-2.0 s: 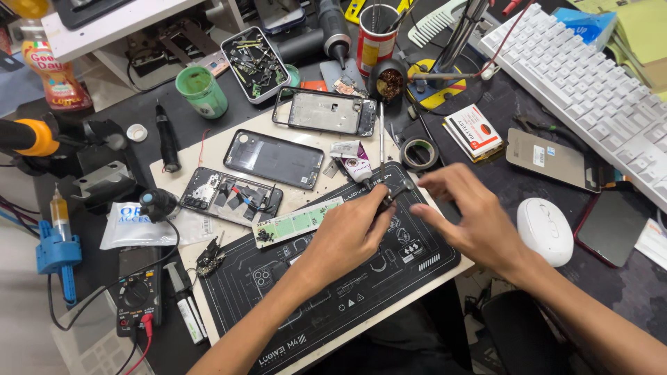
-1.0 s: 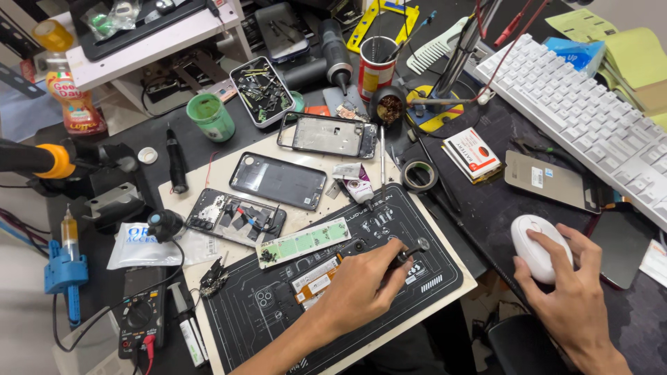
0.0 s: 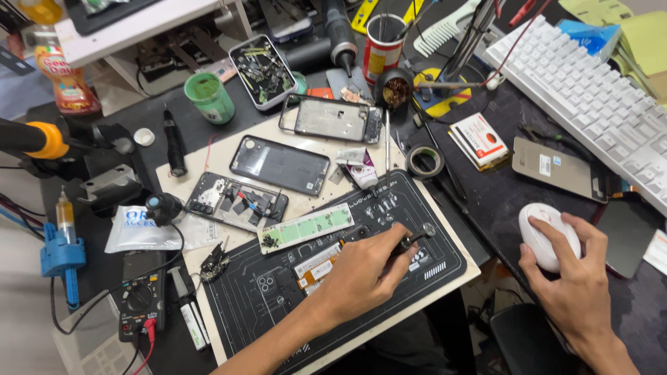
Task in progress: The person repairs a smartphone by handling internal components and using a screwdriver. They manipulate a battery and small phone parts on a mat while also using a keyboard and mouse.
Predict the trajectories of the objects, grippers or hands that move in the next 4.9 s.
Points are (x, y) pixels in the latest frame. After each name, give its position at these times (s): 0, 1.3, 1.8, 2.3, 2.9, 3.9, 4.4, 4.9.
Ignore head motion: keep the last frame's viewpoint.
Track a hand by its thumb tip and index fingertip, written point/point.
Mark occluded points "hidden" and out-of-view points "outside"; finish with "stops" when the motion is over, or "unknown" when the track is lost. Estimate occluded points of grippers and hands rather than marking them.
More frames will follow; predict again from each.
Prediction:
black and silver precision screwdriver: (412, 240) (413, 195) (412, 192) (409, 196) (413, 205) (390, 200) (367, 207) (366, 203)
left hand: (413, 252)/(403, 250) (331, 208)/(338, 205) (344, 215)/(336, 210) (357, 215)/(354, 203) (359, 214)/(355, 207) (349, 226)/(344, 208) (340, 260)/(347, 227) (335, 254)/(345, 222)
right hand: (520, 250)/(533, 222) (406, 198)/(404, 187) (407, 196)/(406, 184) (405, 203)/(404, 186) (404, 206)/(408, 194) (389, 213)/(395, 184) (370, 218)/(377, 196) (370, 212)/(377, 198)

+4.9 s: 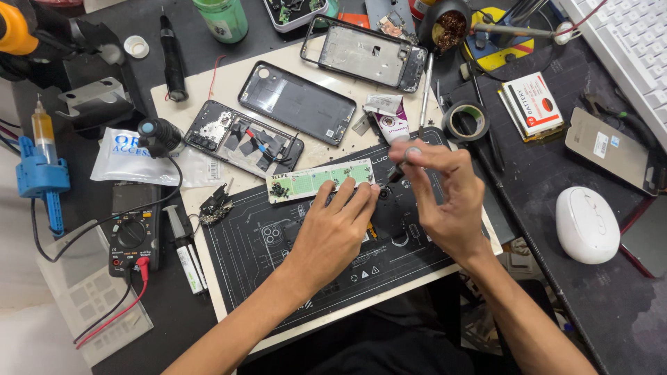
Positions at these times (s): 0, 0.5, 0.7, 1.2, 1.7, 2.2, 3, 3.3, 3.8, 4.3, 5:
black and silver precision screwdriver: (401, 168) (400, 165) (398, 168) (395, 170) (401, 165) (397, 167) (417, 172) (448, 159) (442, 163) (445, 163) (497, 189)
left hand: (354, 218)/(370, 185) (355, 219)/(370, 186) (357, 220)/(370, 186) (359, 220)/(371, 186) (353, 218)/(371, 185) (355, 222)/(373, 186) (360, 218)/(371, 187) (356, 175)/(356, 167) (352, 181)/(358, 175) (368, 179)/(358, 170) (470, 211)/(459, 210)
right hand: (404, 179)/(417, 164) (403, 173)/(415, 158) (404, 169)/(413, 157) (400, 171)/(408, 160) (397, 187)/(417, 158) (396, 189)/(410, 160) (406, 183)/(435, 148) (435, 170)/(449, 150) (427, 177)/(441, 156) (431, 177)/(444, 156) (488, 201)/(490, 184)

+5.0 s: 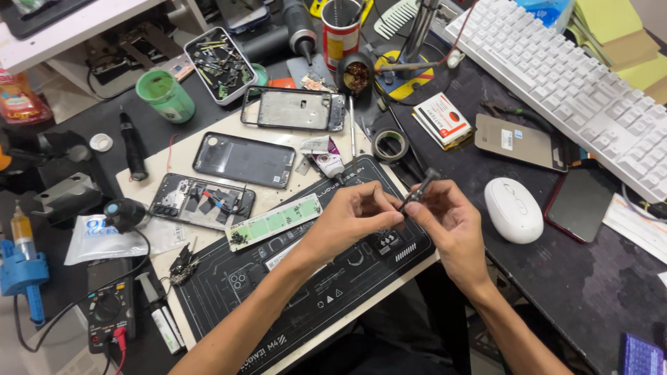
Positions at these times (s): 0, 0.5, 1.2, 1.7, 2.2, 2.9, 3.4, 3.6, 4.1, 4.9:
black and silver precision screwdriver: (417, 194) (436, 209) (437, 215) (430, 213) (429, 212) (429, 213) (430, 214) stops
white wireless mouse: (514, 210) (516, 210) (512, 216) (495, 220) (492, 219) (487, 225) (505, 214) (510, 215) (517, 216) (517, 217)
left hand: (396, 217)/(390, 219) (418, 228)/(407, 230) (416, 233)/(408, 237) (411, 231)/(403, 233) stops
right hand: (413, 206)/(414, 191) (484, 217)/(505, 187) (484, 223)/(502, 195) (470, 230)/(485, 200) (467, 230)/(481, 202) (462, 237)/(473, 206) (477, 226)/(496, 193) (481, 226)/(500, 194) (489, 227)/(505, 195) (487, 227)/(503, 199)

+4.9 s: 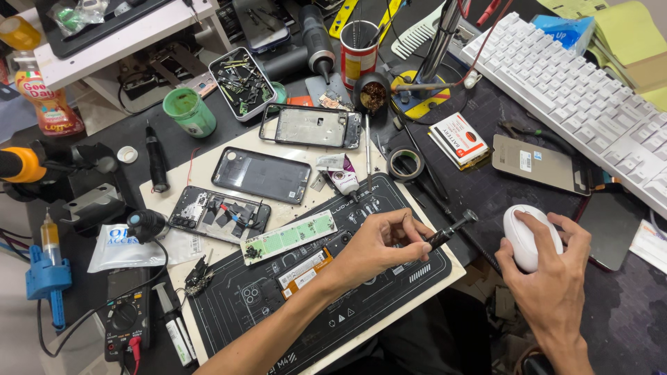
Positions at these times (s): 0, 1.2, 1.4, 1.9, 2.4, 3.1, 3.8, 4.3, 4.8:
black and silver precision screwdriver: (447, 233) (449, 234) (450, 235) (451, 234) (468, 221) (499, 188) (502, 158) (489, 148) (484, 151)
left hand: (426, 250)/(415, 250) (427, 250)/(418, 251) (427, 250)/(418, 251) (427, 251)/(418, 252) (444, 236)/(433, 235) (475, 201)/(459, 200) (478, 169)/(468, 168) (466, 159)/(454, 160) (465, 161)/(453, 162)
right hand: (501, 247)/(517, 219) (502, 248)/(517, 219) (503, 247)/(516, 219) (503, 245)/(523, 214) (500, 223)/(533, 194) (566, 187)/(581, 177) (615, 97)/(590, 93) (601, 81)/(573, 74) (587, 79)/(561, 73)

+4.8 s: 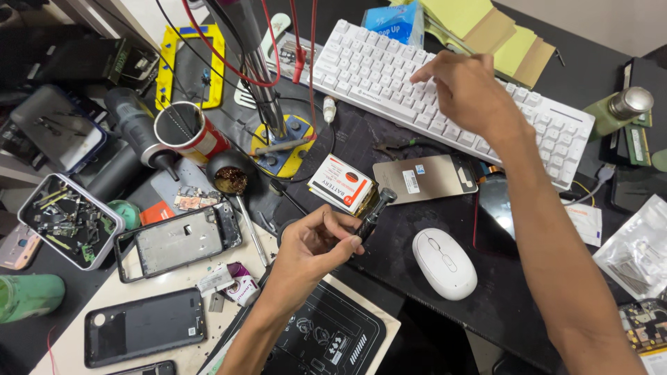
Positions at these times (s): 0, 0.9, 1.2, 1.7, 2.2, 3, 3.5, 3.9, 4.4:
black and silver precision screwdriver: (371, 220) (373, 223) (372, 223) (372, 225) stops
right hand: (441, 82)/(416, 83) (438, 94)/(404, 91) (434, 104)/(398, 111) (430, 98)/(396, 97) (438, 85)/(401, 72) (510, 81)/(480, 66) (408, 100)/(409, 82) (397, 80)/(380, 67) (416, 91)/(371, 87)

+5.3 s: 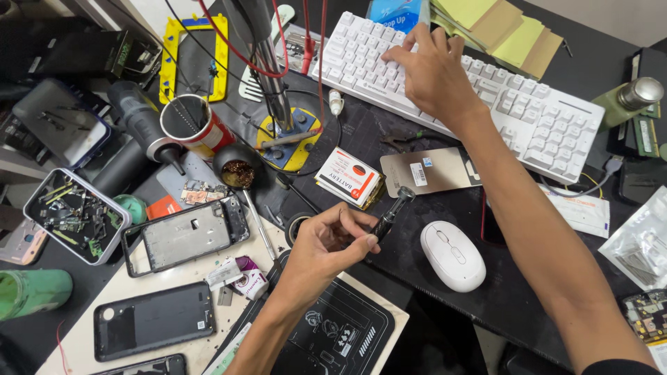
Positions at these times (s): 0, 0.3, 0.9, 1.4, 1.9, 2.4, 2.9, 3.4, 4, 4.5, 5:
black and silver precision screwdriver: (387, 219) (387, 219) (386, 218) (387, 217) (386, 219) (392, 224) (391, 224) (392, 226) (399, 231) (405, 235) (410, 244)
left hand: (371, 238)/(359, 243) (370, 238)/(360, 242) (369, 237)/(358, 242) (369, 238)/(359, 243) (370, 238)/(358, 243) (375, 243)/(364, 245) (375, 244)/(364, 246) (377, 245)/(365, 248) (381, 252)/(369, 253) (389, 257)/(381, 258) (394, 263)/(384, 264)
right hand: (417, 67)/(387, 62) (416, 70)/(386, 66) (386, 78)/(375, 65) (418, 66)/(377, 52) (402, 61)/(370, 48) (435, 78)/(409, 86) (400, 98)/(401, 73) (370, 81)/(358, 53) (390, 101)/(398, 63) (430, 271)/(446, 227) (438, 283)/(447, 245)

